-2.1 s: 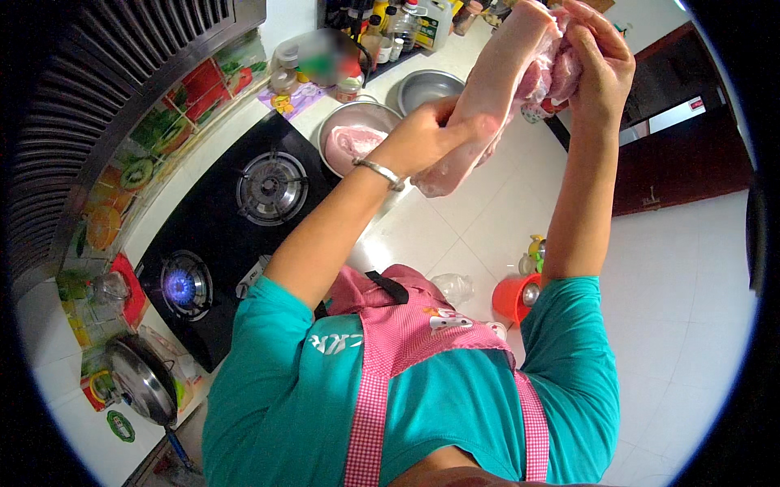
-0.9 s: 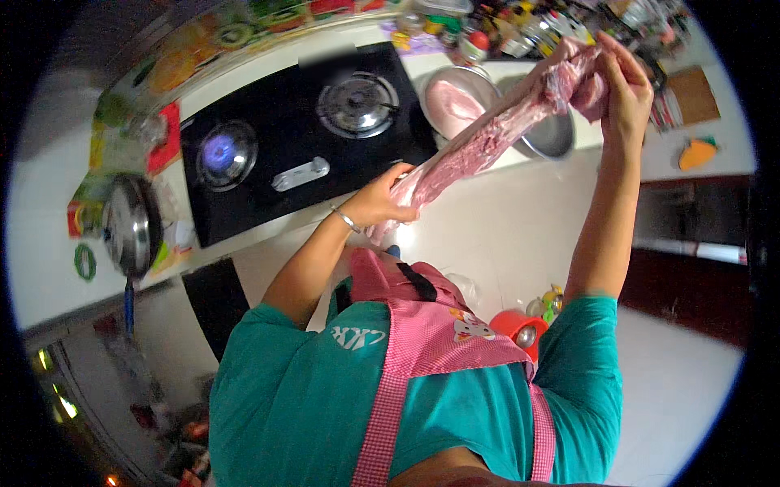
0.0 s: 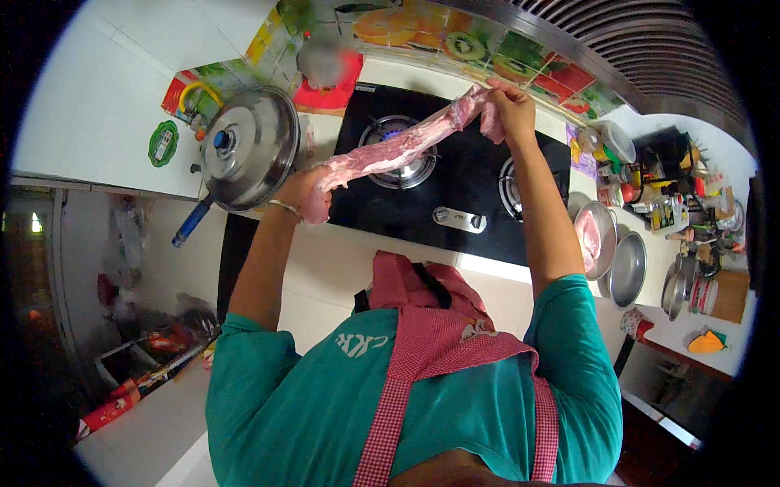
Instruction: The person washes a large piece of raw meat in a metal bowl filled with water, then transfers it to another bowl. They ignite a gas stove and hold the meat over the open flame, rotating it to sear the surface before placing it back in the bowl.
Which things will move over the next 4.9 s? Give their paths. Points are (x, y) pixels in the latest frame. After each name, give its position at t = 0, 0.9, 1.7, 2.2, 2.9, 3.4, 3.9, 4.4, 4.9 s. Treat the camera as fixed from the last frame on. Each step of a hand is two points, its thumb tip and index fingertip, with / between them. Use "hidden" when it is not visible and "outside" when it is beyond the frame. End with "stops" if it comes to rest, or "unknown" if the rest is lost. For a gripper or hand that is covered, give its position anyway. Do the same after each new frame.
long narrow strip of raw pork belly: (402, 147) (385, 142) (385, 147) (387, 144) (409, 139) (423, 136) (432, 134) stops
left hand: (333, 192)/(335, 181) (309, 143)/(316, 147) (308, 144)/(318, 149) (314, 146)/(322, 152) (343, 139)/(347, 148) (356, 157)/(354, 158) (365, 164)/(355, 156) (367, 159)/(359, 152) (359, 154)/(351, 147)
right hand: (493, 91)/(489, 83) (463, 103)/(457, 99) (457, 116)/(453, 111) (467, 108)/(463, 104) (489, 100)/(486, 95) (505, 91)/(501, 86) (515, 78)/(512, 73) (527, 71)/(523, 65) (522, 73)/(519, 68)

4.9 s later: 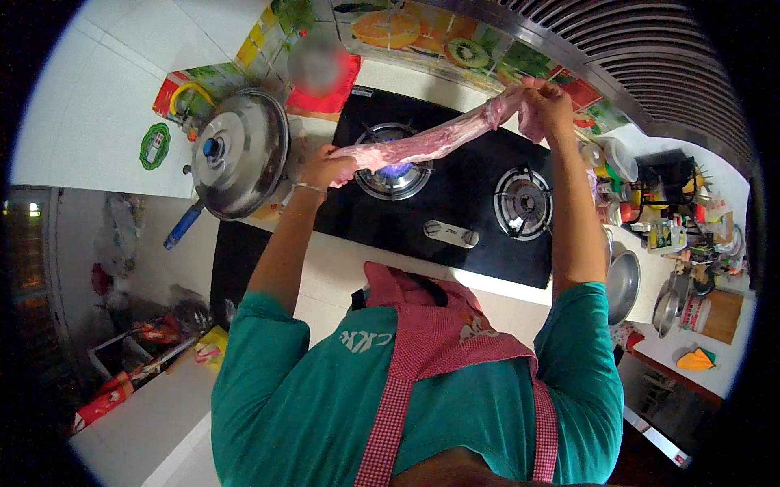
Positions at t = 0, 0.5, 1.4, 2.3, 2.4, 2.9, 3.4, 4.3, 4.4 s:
long narrow strip of raw pork belly: (431, 142) (392, 148) (571, 230) (637, 259) (636, 259) (623, 251) (584, 264) stops
thick slab of raw pork with pale skin: hidden hidden hidden (565, 248) (560, 245) (581, 260) (652, 288) (675, 269) (675, 263)
left hand: (352, 164)/(344, 155) (305, 158)/(299, 152) (555, 168)/(553, 149) (641, 243)/(643, 229) (640, 243)/(642, 229) (625, 236)/(626, 222) (578, 254)/(584, 242) (660, 258)/(683, 247) (660, 255)/(684, 244)
right hand: (527, 87)/(524, 82) (483, 103)/(481, 96) (606, 239)/(605, 228) (566, 268)/(569, 260) (560, 261)/(564, 255) (580, 279)/(585, 259) (647, 312)/(648, 282) (664, 296)/(682, 265) (659, 290)/(684, 268)

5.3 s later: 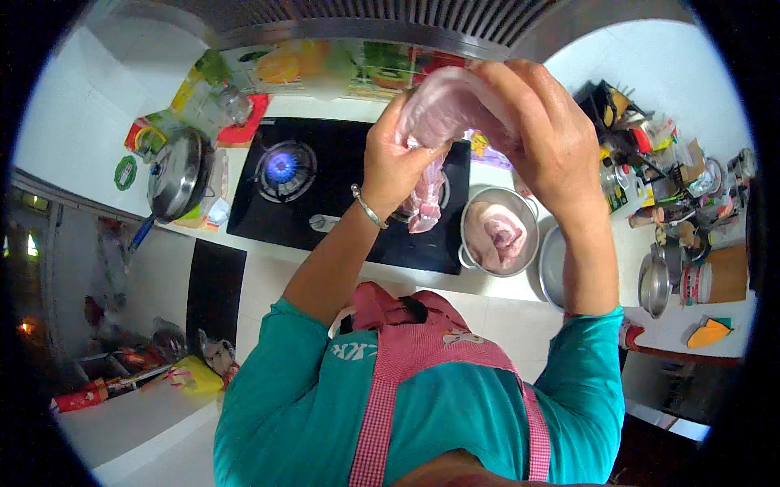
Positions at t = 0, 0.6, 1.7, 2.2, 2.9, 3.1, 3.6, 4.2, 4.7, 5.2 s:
thick slab of raw pork with pale skin: (445, 103) (262, 81) (225, 171) (231, 166) (229, 154) (229, 156) (227, 158) (229, 157) (234, 159) (237, 160)
left hand: (453, 142)/(430, 92) (292, 191)/(279, 158) (184, 172)/(199, 164) (194, 162)/(207, 153) (190, 150)/(203, 143) (192, 149)/(204, 143) (189, 146)/(201, 141) (192, 145)/(202, 140) (196, 150)/(210, 144) (202, 149)/(210, 145)
right hand: (502, 121)/(490, 78) (207, 84)/(162, 57) (296, 184)/(293, 160) (303, 175)/(305, 154) (298, 164)/(301, 146) (298, 166)/(300, 150) (297, 167)/(298, 153) (301, 166)/(302, 151) (305, 169)/(306, 152) (311, 167)/(312, 151)

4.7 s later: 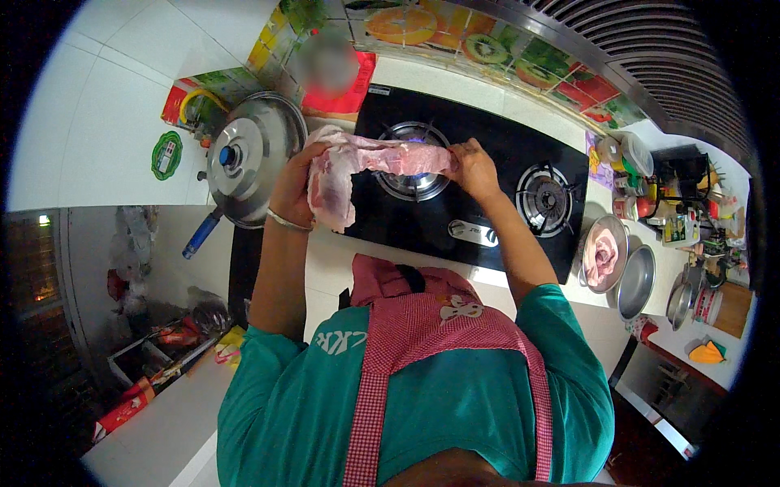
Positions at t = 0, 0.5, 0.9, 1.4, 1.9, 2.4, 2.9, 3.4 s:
right hand: (448, 170)/(451, 151) (455, 169)/(458, 150) (455, 169)/(458, 150) (459, 169)/(463, 149) (460, 169)/(465, 149) stops

